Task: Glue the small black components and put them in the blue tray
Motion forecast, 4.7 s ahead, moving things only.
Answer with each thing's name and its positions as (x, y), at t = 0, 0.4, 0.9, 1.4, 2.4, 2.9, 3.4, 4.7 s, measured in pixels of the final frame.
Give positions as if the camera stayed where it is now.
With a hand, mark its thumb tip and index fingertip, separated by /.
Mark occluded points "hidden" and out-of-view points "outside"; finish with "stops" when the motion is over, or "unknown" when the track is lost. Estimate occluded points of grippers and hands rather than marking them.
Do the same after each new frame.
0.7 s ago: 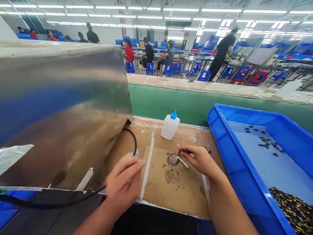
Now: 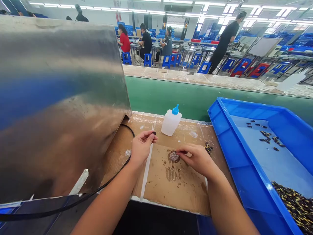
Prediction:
small round black cap: (154, 133) (157, 136) (160, 138) (164, 142) (166, 142) (165, 143) (166, 144) (168, 145)
small black and gold component: (177, 153) (177, 152) (177, 150) (174, 147) (174, 145) (170, 146) stops
left hand: (157, 134)/(154, 133) (158, 136)/(157, 136) (161, 138)/(159, 139) (166, 142)/(161, 143) (165, 144)/(164, 144) (165, 143)/(161, 144) (166, 144)/(162, 145) (168, 146)/(168, 145)
right hand: (178, 152)/(176, 154) (179, 152)/(176, 153) (180, 150)/(177, 151) (177, 146)/(175, 144) (177, 145)/(175, 146) (173, 150)/(170, 147) stops

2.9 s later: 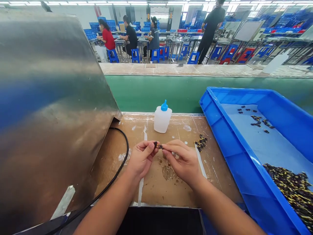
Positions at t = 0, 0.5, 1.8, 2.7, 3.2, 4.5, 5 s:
small round black cap: (156, 144) (157, 145) (160, 145) (159, 146) (162, 147) (162, 146) (160, 149)
left hand: (156, 144)/(152, 146) (156, 145)/(154, 146) (160, 147)/(160, 145) (158, 150)/(161, 146) (160, 151)/(164, 148) (161, 152)/(163, 148) (158, 150)/(160, 151)
right hand: (165, 150)/(160, 148) (165, 151)/(160, 148) (166, 151)/(161, 149) (164, 155)/(161, 155) (167, 150)/(166, 148) (167, 148)/(166, 145) (165, 154)/(162, 150)

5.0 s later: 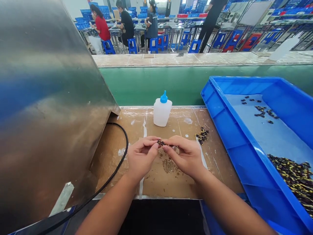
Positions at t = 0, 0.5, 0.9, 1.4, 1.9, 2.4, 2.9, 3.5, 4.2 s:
small round black cap: (159, 143) (161, 141) (160, 144) (160, 145) (162, 145) (164, 146) (150, 144) (148, 138) (149, 139)
small black and gold component: (163, 144) (164, 141) (163, 144) (165, 145) (165, 145) (166, 147) (173, 143) (175, 145) (169, 144)
left hand: (158, 144)/(160, 145) (157, 143)/(157, 143) (160, 147)/(158, 147) (162, 146)/(157, 147) (161, 146)/(159, 146) (164, 148)/(162, 148) (150, 145)/(147, 146) (148, 139)/(145, 138) (149, 139)/(147, 139)
right hand: (165, 148)/(162, 145) (166, 146)/(165, 142) (166, 147)/(163, 143) (166, 147)/(165, 145) (167, 148)/(165, 147) (168, 148)/(166, 147) (173, 146)/(171, 141) (181, 145)/(175, 144) (177, 146)/(169, 145)

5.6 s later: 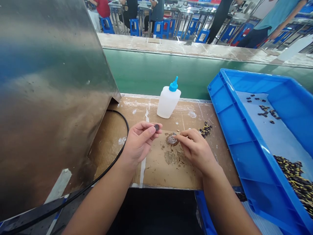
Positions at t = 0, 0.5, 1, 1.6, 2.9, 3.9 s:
small round black cap: (156, 127) (158, 128) (160, 127) (166, 130) (172, 137) (173, 136)
small black and gold component: (175, 136) (184, 134) (192, 129) (187, 131) (177, 139) (178, 139)
left hand: (157, 128)/(153, 129) (159, 128)/(155, 128) (162, 128)/(157, 127) (168, 133)/(162, 131) (173, 139)/(170, 137) (171, 138)/(170, 137)
right hand: (181, 139)/(172, 138) (190, 133)/(186, 133) (195, 133)/(193, 128) (190, 136)/(189, 133) (179, 144)/(181, 140) (180, 143)/(178, 140)

